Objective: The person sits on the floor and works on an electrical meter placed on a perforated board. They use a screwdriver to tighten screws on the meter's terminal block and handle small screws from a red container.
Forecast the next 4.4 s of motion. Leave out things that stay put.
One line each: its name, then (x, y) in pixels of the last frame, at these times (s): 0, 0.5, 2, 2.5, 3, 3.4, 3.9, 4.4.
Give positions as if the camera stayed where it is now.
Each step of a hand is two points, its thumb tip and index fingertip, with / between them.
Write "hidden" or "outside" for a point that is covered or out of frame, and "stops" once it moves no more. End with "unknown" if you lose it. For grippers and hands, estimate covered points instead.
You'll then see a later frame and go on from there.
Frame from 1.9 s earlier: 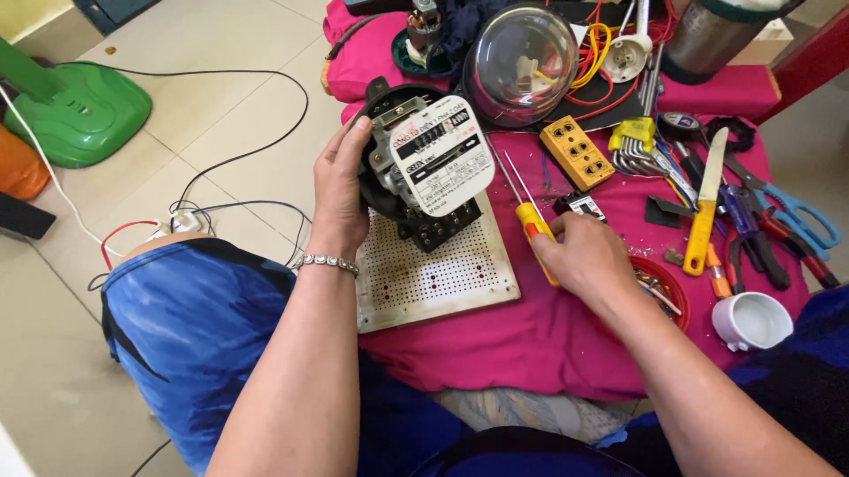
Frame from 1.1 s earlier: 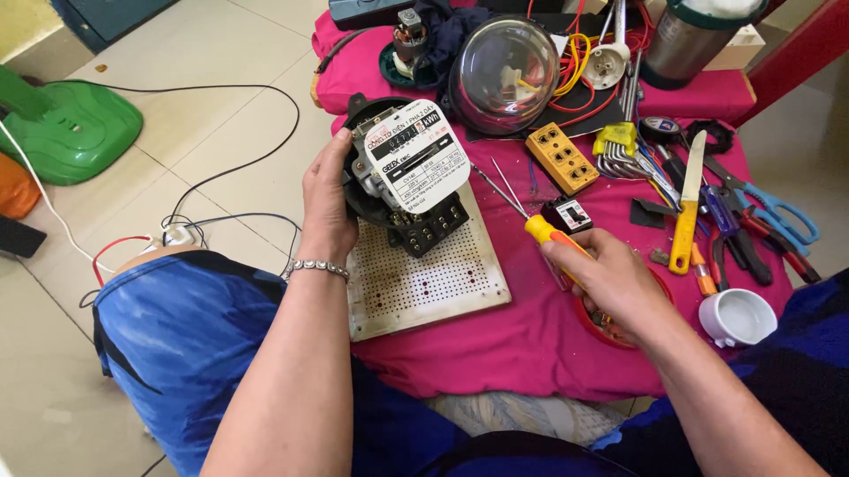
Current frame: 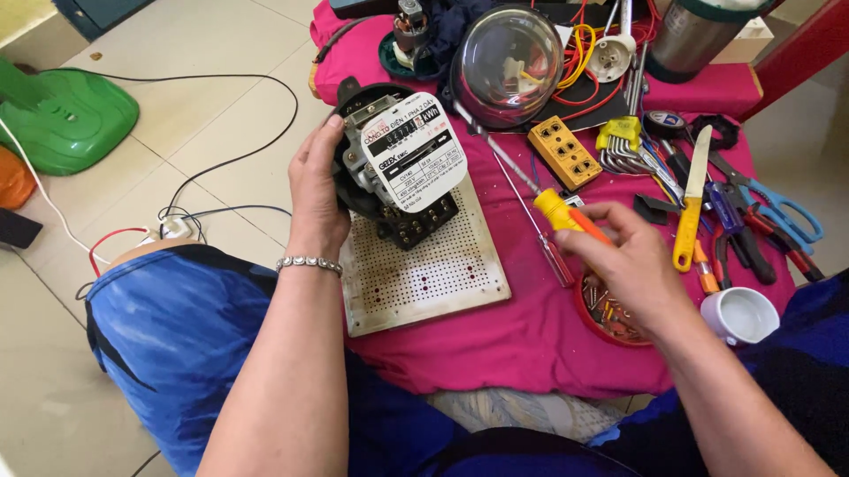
electric meter: (398, 162) (408, 161) (391, 152) (393, 157) (406, 166) (430, 174) (474, 180) (487, 194)
yellow-handled screwdriver: (557, 212) (575, 158) (459, 68) (494, 61) (534, 211) (513, 258) stops
left hand: (335, 115)/(336, 114) (348, 121)/(352, 103) (328, 105)/(341, 110) (329, 109)/(345, 116) (334, 128)/(364, 139) (369, 165)/(402, 167) (388, 169)/(419, 178) (420, 184)/(451, 190)
right hand: (562, 236)/(574, 216) (612, 195)/(625, 161) (487, 91)/(490, 55) (508, 74)/(525, 63) (537, 234)/(552, 217) (529, 169)/(507, 175) (512, 166)/(526, 152) (513, 173)/(525, 130)

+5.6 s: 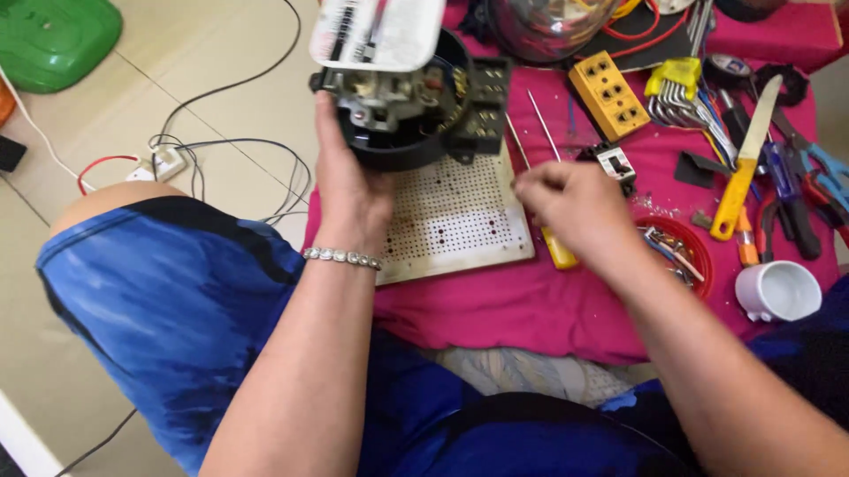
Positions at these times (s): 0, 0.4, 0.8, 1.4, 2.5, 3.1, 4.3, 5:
electric meter: (398, 82) (386, 87) (385, 95) (432, 127) (471, 172) stops
small metal screw: hidden hidden hidden hidden hidden (581, 221) (617, 224) hidden
left hand: (315, 84)/(348, 97) (311, 105)/(343, 97) (303, 99)/(337, 91) (360, 122)/(385, 129) (404, 129)/(397, 159) (353, 95)/(371, 105) (606, 220)/(597, 222) (600, 226)/(607, 226)
right hand: (521, 189)/(521, 184) (451, 302)/(435, 254) (493, 278)/(480, 240) (566, 237)/(563, 203) (593, 222)/(604, 208) (582, 233)/(587, 215) (615, 238)/(624, 217) (674, 239)/(671, 235)

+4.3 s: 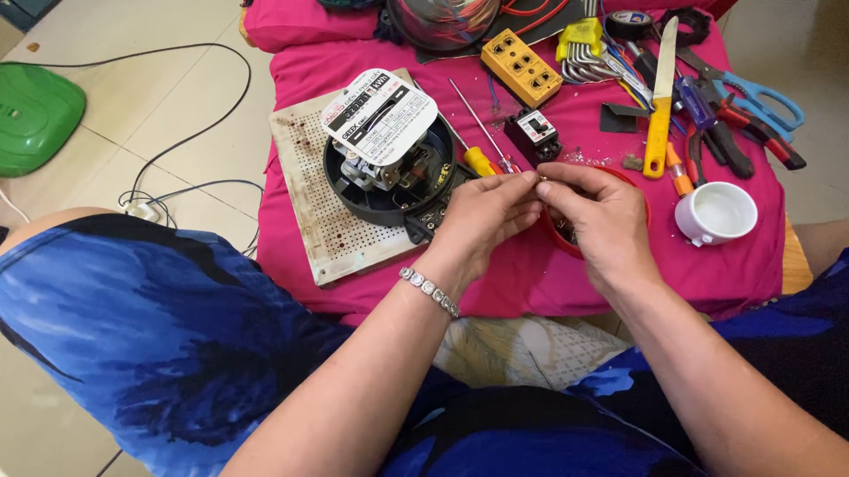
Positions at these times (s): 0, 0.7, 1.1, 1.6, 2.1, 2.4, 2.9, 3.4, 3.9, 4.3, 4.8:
small metal screw: (541, 179) hidden hidden hidden hidden (532, 188) (531, 182) (526, 186) stops
left hand: (530, 178)/(530, 183) (524, 183)/(534, 183) (522, 189)/(532, 189) (515, 188)/(528, 192) (516, 190)/(528, 194) (518, 188)/(530, 191) (518, 177)/(529, 194) (513, 180)/(525, 197) (512, 187)/(526, 196) (512, 185)/(527, 197) (518, 183)/(526, 206)
right hand: (538, 191)/(544, 170) (605, 183)/(605, 181) (598, 190)/(600, 187) (594, 185)/(600, 188) (593, 193)/(597, 189) (585, 177)/(584, 167) (535, 184)/(536, 174) (531, 187)/(531, 177) (569, 182)/(566, 174) (602, 188)/(611, 179) (533, 201)/(532, 186)

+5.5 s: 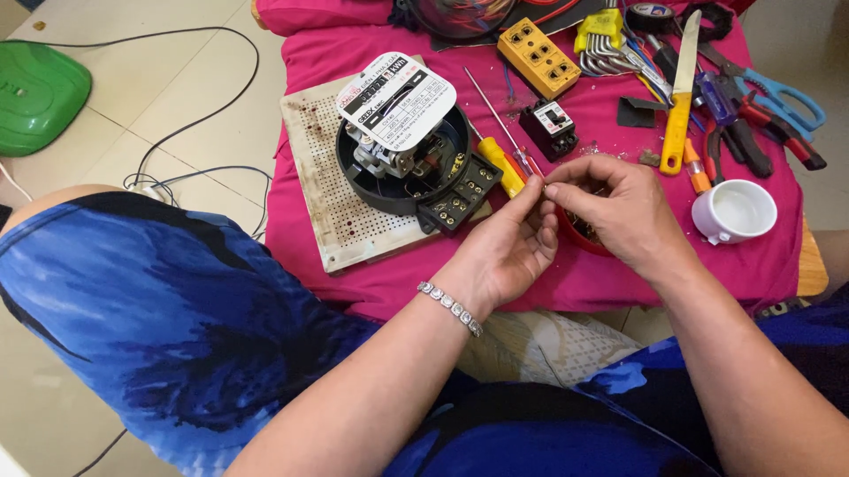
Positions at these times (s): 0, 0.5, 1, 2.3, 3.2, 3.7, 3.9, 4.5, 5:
thin red-handled screwdriver: (507, 133) (507, 133) (507, 133) (507, 133) (507, 133) (517, 115) (522, 107) (422, 130) (429, 142)
small metal screw: (544, 183) (550, 186) (547, 189) (548, 192) hidden hidden hidden (284, 78) (286, 84)
left hand: (533, 173)/(541, 199) (539, 179)/(550, 194) (536, 185)/(551, 197) (535, 189)/(548, 198) (528, 165)/(532, 171) (501, 136)/(512, 117) (356, 77)/(369, 54) (257, 83)/(273, 77) (269, 87)/(283, 82)
right hand: (550, 197)/(548, 183) (573, 170)/(569, 163) (599, 167)/(588, 160) (625, 187)/(620, 178) (549, 184)/(538, 171) (549, 160)/(550, 149) (544, 144)/(551, 135) (467, 162)/(462, 137) (462, 170)/(455, 151)

